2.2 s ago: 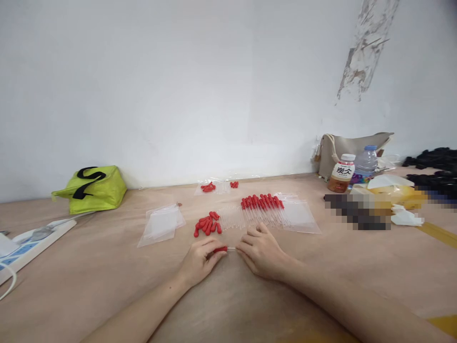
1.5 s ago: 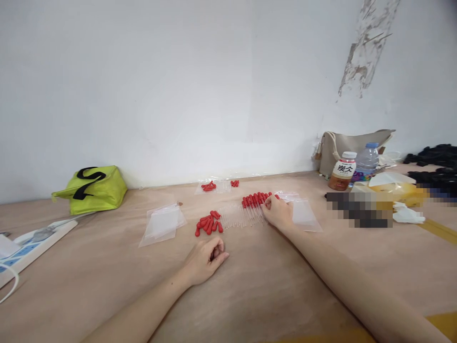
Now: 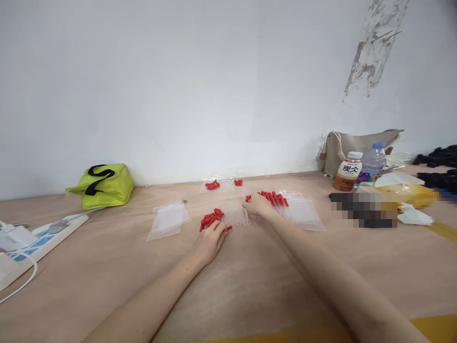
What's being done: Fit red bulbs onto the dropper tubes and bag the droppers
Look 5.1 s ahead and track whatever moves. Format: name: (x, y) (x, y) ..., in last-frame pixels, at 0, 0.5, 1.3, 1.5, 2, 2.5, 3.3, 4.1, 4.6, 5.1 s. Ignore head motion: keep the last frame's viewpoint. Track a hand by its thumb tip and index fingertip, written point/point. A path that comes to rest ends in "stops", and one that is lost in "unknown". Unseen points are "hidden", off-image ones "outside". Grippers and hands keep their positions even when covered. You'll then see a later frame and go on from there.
red rubber bulb: (228, 229) (231, 245) (229, 242) (229, 242) (230, 251) (229, 247) (256, 195) hidden hidden hidden
clear dropper tube: (246, 213) (254, 226) (243, 239) (242, 243) (245, 249) (240, 246) (261, 206) hidden hidden hidden
clear dropper tube: hidden hidden hidden hidden hidden hidden hidden (243, 216) (263, 211) (273, 216)
left hand: (225, 232)/(228, 232) (231, 245)/(234, 246) (233, 241)/(235, 242) (233, 243)/(236, 247) (238, 253)/(238, 259) (232, 248)/(237, 244) (230, 250)/(226, 252) (219, 221)/(217, 223) (225, 211)/(222, 213) (223, 202)/(224, 203)
right hand: (246, 205)/(249, 207) (259, 230)/(251, 227) (251, 244)/(244, 244) (251, 245)/(245, 247) (251, 248)/(253, 255) (250, 249)/(249, 250) (260, 201)/(261, 202) (248, 211)/(247, 210) (266, 210)/(267, 214) (273, 217)/(273, 220)

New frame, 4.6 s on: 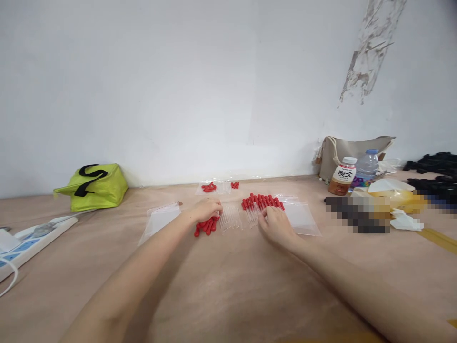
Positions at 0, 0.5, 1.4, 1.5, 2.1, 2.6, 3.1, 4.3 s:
red rubber bulb: (218, 211) (217, 202) (219, 247) (219, 246) (224, 255) (225, 256) (234, 219) (246, 202)
clear dropper tube: (260, 215) (270, 221) (233, 244) (233, 244) (234, 253) (234, 255) (245, 230) hidden
left hand: (221, 215)/(218, 216) (220, 205)/(220, 207) (225, 249)/(225, 250) (226, 248)/(226, 249) (227, 257)/(228, 262) (228, 259)/(230, 262) (220, 250)/(221, 243) (222, 255)/(225, 256)
right hand: (263, 214)/(263, 218) (270, 222)/(270, 224) (243, 247)/(239, 247) (243, 247)/(239, 248) (244, 253)/(243, 258) (237, 255)/(241, 261) (250, 232)/(249, 237) (242, 214)/(244, 216)

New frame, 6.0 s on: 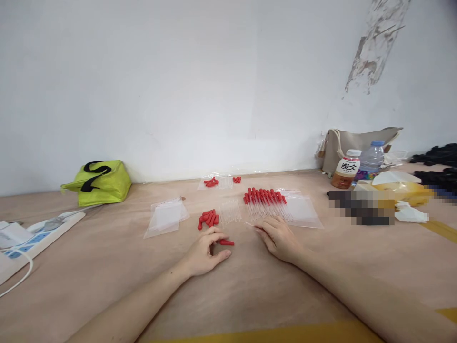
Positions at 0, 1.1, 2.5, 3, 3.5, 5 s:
red rubber bulb: (226, 242) (229, 239) (244, 199) (244, 198) hidden hidden
clear dropper tube: (253, 226) (240, 240) (253, 210) hidden hidden hidden
left hand: (228, 252)/(231, 240) (231, 241)/(235, 245) (224, 240)/(225, 234) (234, 257)/(219, 261) (225, 242)/(220, 246) (224, 247)/(225, 238)
right hand: (260, 231)/(253, 228) (249, 242)/(243, 242) (252, 211)/(254, 220) (243, 203)/(248, 206) (243, 204)/(245, 207) (257, 232)/(249, 230)

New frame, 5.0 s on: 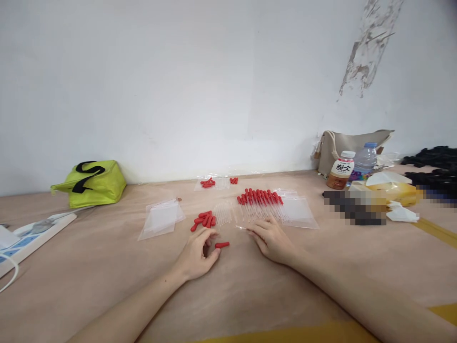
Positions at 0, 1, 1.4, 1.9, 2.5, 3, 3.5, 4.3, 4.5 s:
red rubber bulb: (222, 245) (224, 238) (224, 248) (224, 252) (240, 205) (241, 199) (239, 199) hidden hidden
clear dropper tube: (245, 229) (237, 240) (238, 245) (238, 250) (248, 216) hidden hidden hidden hidden
left hand: (220, 249)/(222, 240) (228, 240)/(230, 244) (230, 247)/(231, 253) (232, 253)/(232, 257) (220, 238)/(220, 228) (222, 245)/(222, 245) (222, 244)/(223, 245) (215, 237)/(214, 237) (209, 229)/(204, 230)
right hand: (253, 233)/(245, 231) (246, 244)/(244, 246) (247, 244)/(243, 247) (243, 248)/(246, 254) (248, 219)/(249, 227) (243, 203)/(246, 208) (240, 203)/(245, 205) (235, 204)/(238, 208) (246, 208)/(247, 211)

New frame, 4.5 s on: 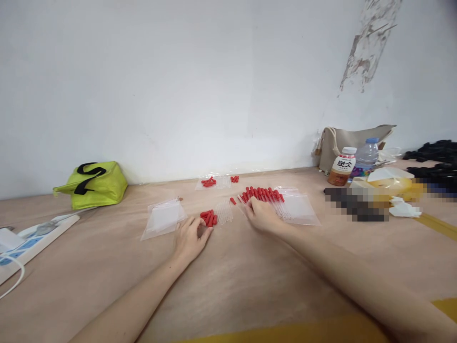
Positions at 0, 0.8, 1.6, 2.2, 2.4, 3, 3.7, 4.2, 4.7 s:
red rubber bulb: (203, 223) (225, 245) (228, 236) (227, 250) (227, 254) (226, 248) (238, 200) stops
clear dropper tube: (243, 207) (251, 231) (240, 236) (241, 245) (240, 249) (238, 247) (242, 210) hidden hidden
left hand: (211, 228)/(206, 229) (224, 247)/(227, 241) (229, 238)/(233, 238) (233, 249)/(234, 254) (234, 253)/(235, 257) (227, 247)/(233, 243) (222, 244)/(221, 245) (222, 243)/(221, 244) (209, 226)/(207, 226)
right hand: (248, 206)/(249, 209) (258, 234)/(254, 234) (248, 242)/(241, 238) (248, 244)/(244, 247) (246, 248)/(244, 252) (245, 249)/(246, 253) (242, 206)/(245, 209) (237, 206)/(240, 211) (234, 208)/(235, 206)

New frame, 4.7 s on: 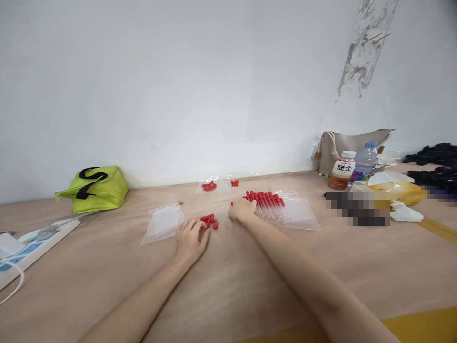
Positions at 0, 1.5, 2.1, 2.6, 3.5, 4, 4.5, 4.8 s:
red rubber bulb: (199, 225) (228, 242) (226, 250) (226, 260) (245, 205) (241, 201) hidden hidden
clear dropper tube: (231, 214) (242, 240) (241, 248) (240, 256) (254, 215) hidden hidden hidden
left hand: (209, 231)/(207, 232) (229, 244)/(231, 246) (231, 251)/(234, 254) (235, 260)/(236, 265) (222, 248)/(226, 246) (222, 248)/(226, 246) (222, 249)/(227, 246) (204, 226)/(204, 225)
right hand: (235, 213)/(236, 210) (252, 243)/(249, 245) (250, 249)/(246, 252) (249, 254)/(248, 259) (256, 214)/(255, 220) (241, 208)/(244, 208) (231, 211)/(235, 214) (230, 214)/(232, 213)

